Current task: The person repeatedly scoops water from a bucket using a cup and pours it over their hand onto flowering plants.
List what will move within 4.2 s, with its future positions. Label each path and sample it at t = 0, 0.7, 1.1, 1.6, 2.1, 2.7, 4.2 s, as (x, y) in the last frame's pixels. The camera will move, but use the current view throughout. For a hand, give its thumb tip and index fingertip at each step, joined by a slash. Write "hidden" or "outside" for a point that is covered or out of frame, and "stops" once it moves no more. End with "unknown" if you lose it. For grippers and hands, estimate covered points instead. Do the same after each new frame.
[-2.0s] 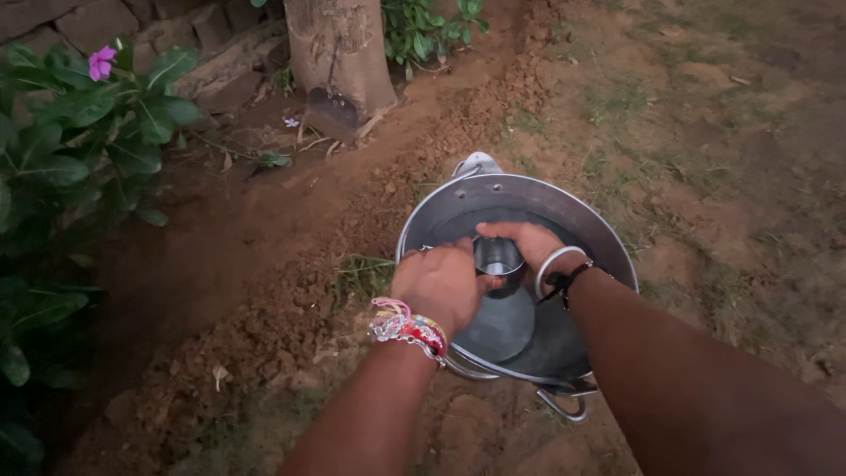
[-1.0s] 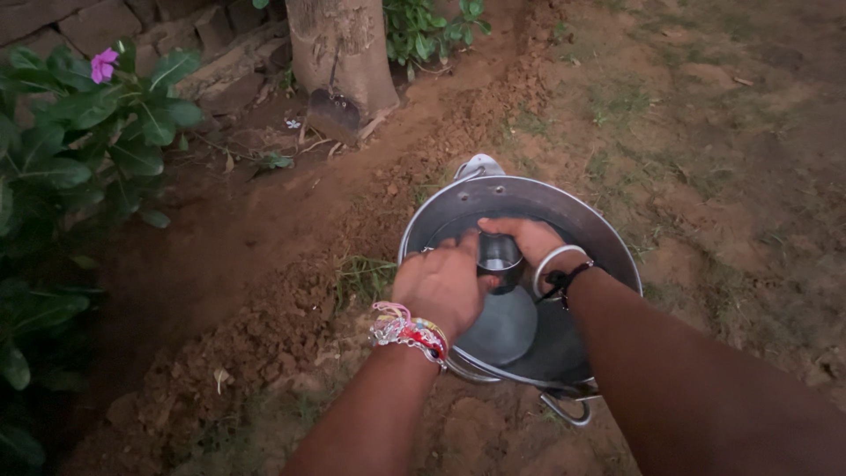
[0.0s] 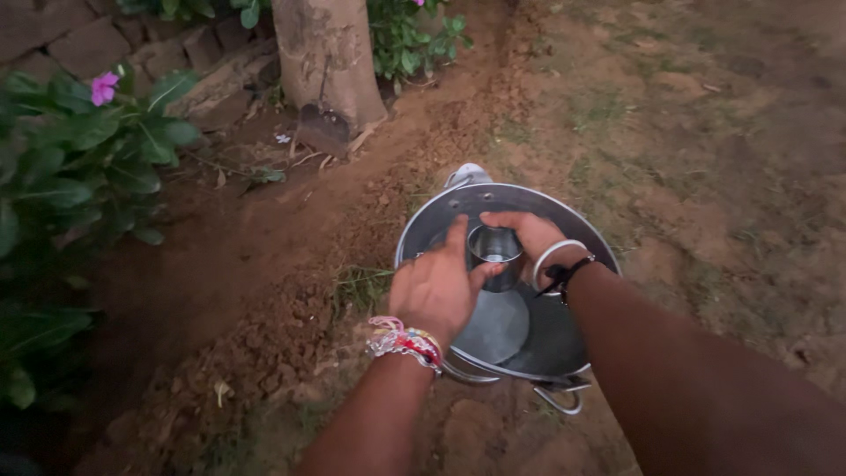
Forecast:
small steel cup: (496, 257) (524, 247) (502, 219) (406, 177) (241, 143) outside outside
left hand: (501, 267)/(455, 216) (436, 242)/(421, 217) (288, 185)/(297, 186) (268, 160)/(278, 177) (119, 134)/(158, 157) outside outside
right hand: (486, 215)/(486, 225) (520, 203)/(515, 218) (500, 170)/(493, 194) (402, 124)/(404, 144) (212, 68)/(216, 96) outside outside

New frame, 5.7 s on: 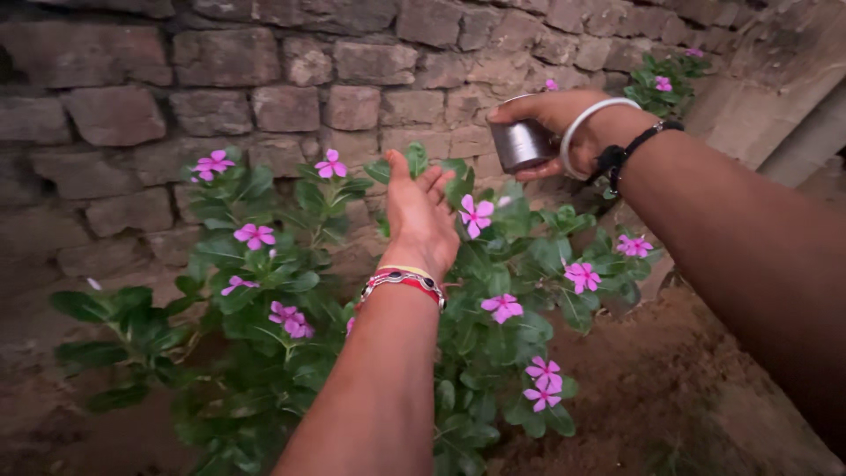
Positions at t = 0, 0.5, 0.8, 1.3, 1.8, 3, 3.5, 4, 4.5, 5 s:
small steel cup: (521, 136) (480, 132) (474, 136) (481, 139) (496, 133) (501, 111) (501, 108) (509, 103) (509, 95) (498, 126)
left hand: (389, 153)/(441, 166) (366, 160)/(414, 174) (367, 164)/(416, 177) (369, 173)/(419, 186) (376, 181)/(428, 193) (389, 201)/(440, 210) (386, 209)/(440, 217) (386, 210)/(438, 217) (393, 206)/(445, 214) (404, 217)/(450, 223)
right hand: (494, 119)/(508, 123) (450, 119)/(464, 106) (447, 132)/(461, 95) (470, 159)/(462, 105) (488, 163)/(480, 113) (502, 151)/(491, 87) (501, 146)/(491, 81) (511, 139)/(500, 77) (519, 126)/(501, 65) (511, 155)/(484, 96)

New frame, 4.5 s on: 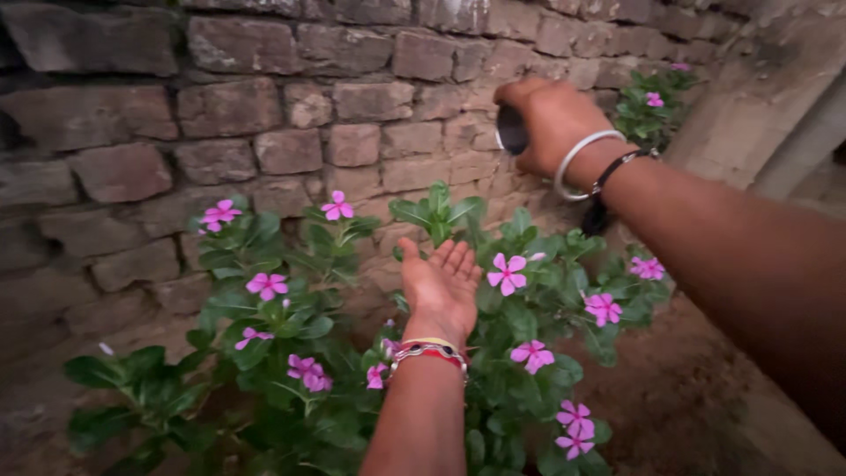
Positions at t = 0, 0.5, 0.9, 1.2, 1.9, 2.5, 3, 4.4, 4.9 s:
small steel cup: (513, 128) (505, 160) (546, 206) (596, 229) (711, 276) (845, 358) outside outside outside
left hand: (402, 241)/(452, 244) (414, 252)/(458, 252) (451, 249)/(490, 249) (521, 221)/(564, 242) (655, 220)/(682, 254) (833, 283)/outside outside outside outside
right hand: (525, 158)/(503, 100) (520, 186)/(490, 131) (538, 232)/(531, 187) (587, 248)/(571, 205) (707, 298)/(688, 248) (844, 373)/(823, 321) outside outside outside

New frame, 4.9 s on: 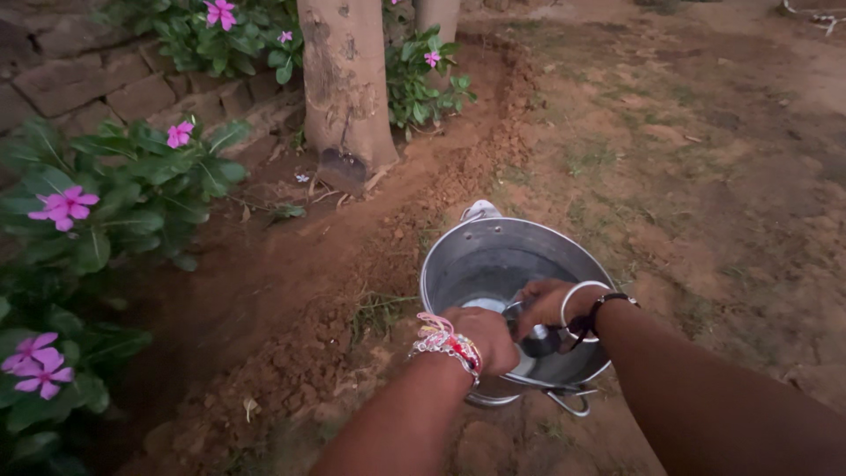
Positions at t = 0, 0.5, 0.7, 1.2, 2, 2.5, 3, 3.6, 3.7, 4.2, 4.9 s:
small steel cup: (534, 331) (538, 332) (533, 318) (525, 291) (498, 254) (501, 215) (478, 183) (403, 166) (387, 163) (293, 132) (93, 114)
left hand: (502, 355)/(490, 343) (511, 351)/(493, 341) (506, 348)/(493, 336) (502, 330)/(504, 311) (522, 284)/(494, 239) (523, 239)/(477, 201) (497, 202)/(439, 155) (421, 174)/(357, 143) (406, 177)/(334, 140) (297, 134)/(230, 107) (88, 96)/(89, 65)
right hand: (516, 338)/(514, 306) (522, 344)/(530, 306) (529, 341)/(525, 301) (518, 305)/(517, 270) (505, 252)/(488, 234) (507, 175)/(497, 191) (495, 142)/(476, 156) (420, 115)/(398, 135) (403, 120)/(376, 132) (313, 72)/(303, 93) (79, 23)/(59, 61)

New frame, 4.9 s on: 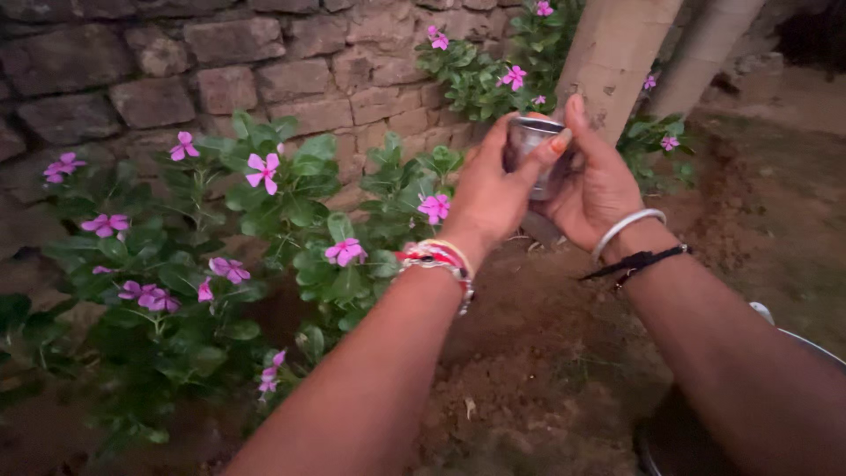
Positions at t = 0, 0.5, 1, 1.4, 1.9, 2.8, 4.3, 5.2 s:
small steel cup: (537, 156) (438, 162) (313, 153) (248, 144) (201, 153) (162, 141) (186, 141) (183, 143)
left hand: (558, 147)/(522, 122) (420, 136)/(419, 110) (280, 142)/(317, 141) (208, 160)/(254, 162) (179, 171)/(220, 164) (140, 186)/(180, 179) (130, 182)/(198, 187) (131, 189)/(200, 189)
right hand: (587, 106)/(541, 122) (422, 148)/(420, 124) (289, 142)/(302, 130) (210, 138)/(229, 136) (158, 150)/(171, 157) (113, 142)/(152, 131) (153, 159)/(188, 131) (177, 177)/(168, 122)

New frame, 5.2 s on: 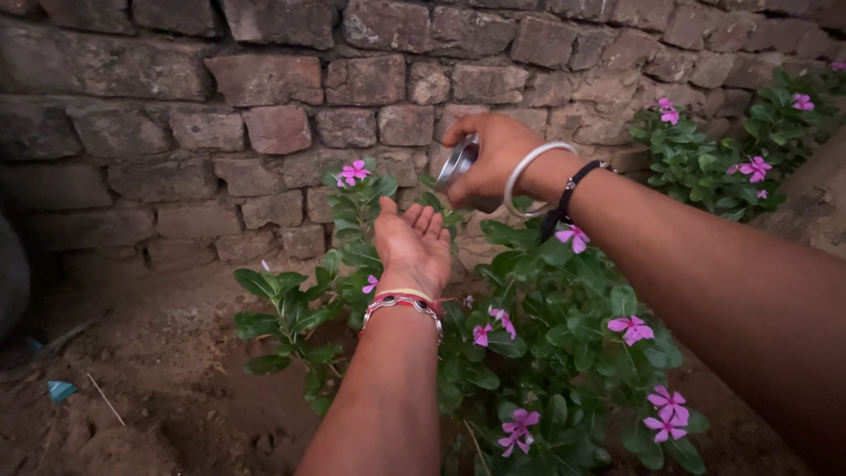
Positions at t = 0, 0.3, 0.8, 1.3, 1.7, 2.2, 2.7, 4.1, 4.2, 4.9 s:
small steel cup: (464, 169) (457, 169) (456, 172) (450, 180) (456, 189) (491, 188) (537, 182) (817, 262) (836, 278) outside
left hand: (382, 198)/(421, 206) (383, 200)/(422, 208) (394, 211)/(425, 209) (397, 211)/(427, 205) (399, 218)/(425, 214) (424, 200)/(467, 188) (467, 190)/(505, 183) (783, 226)/(779, 255) (819, 239)/(813, 268) outside
right hand: (454, 202)/(451, 147) (460, 206)/(447, 145) (468, 201)/(444, 142) (460, 200)/(431, 148) (463, 225)/(439, 153) (478, 218)/(497, 165) (516, 213)/(534, 165) (790, 273)/(807, 242) (809, 287)/(826, 258) outside

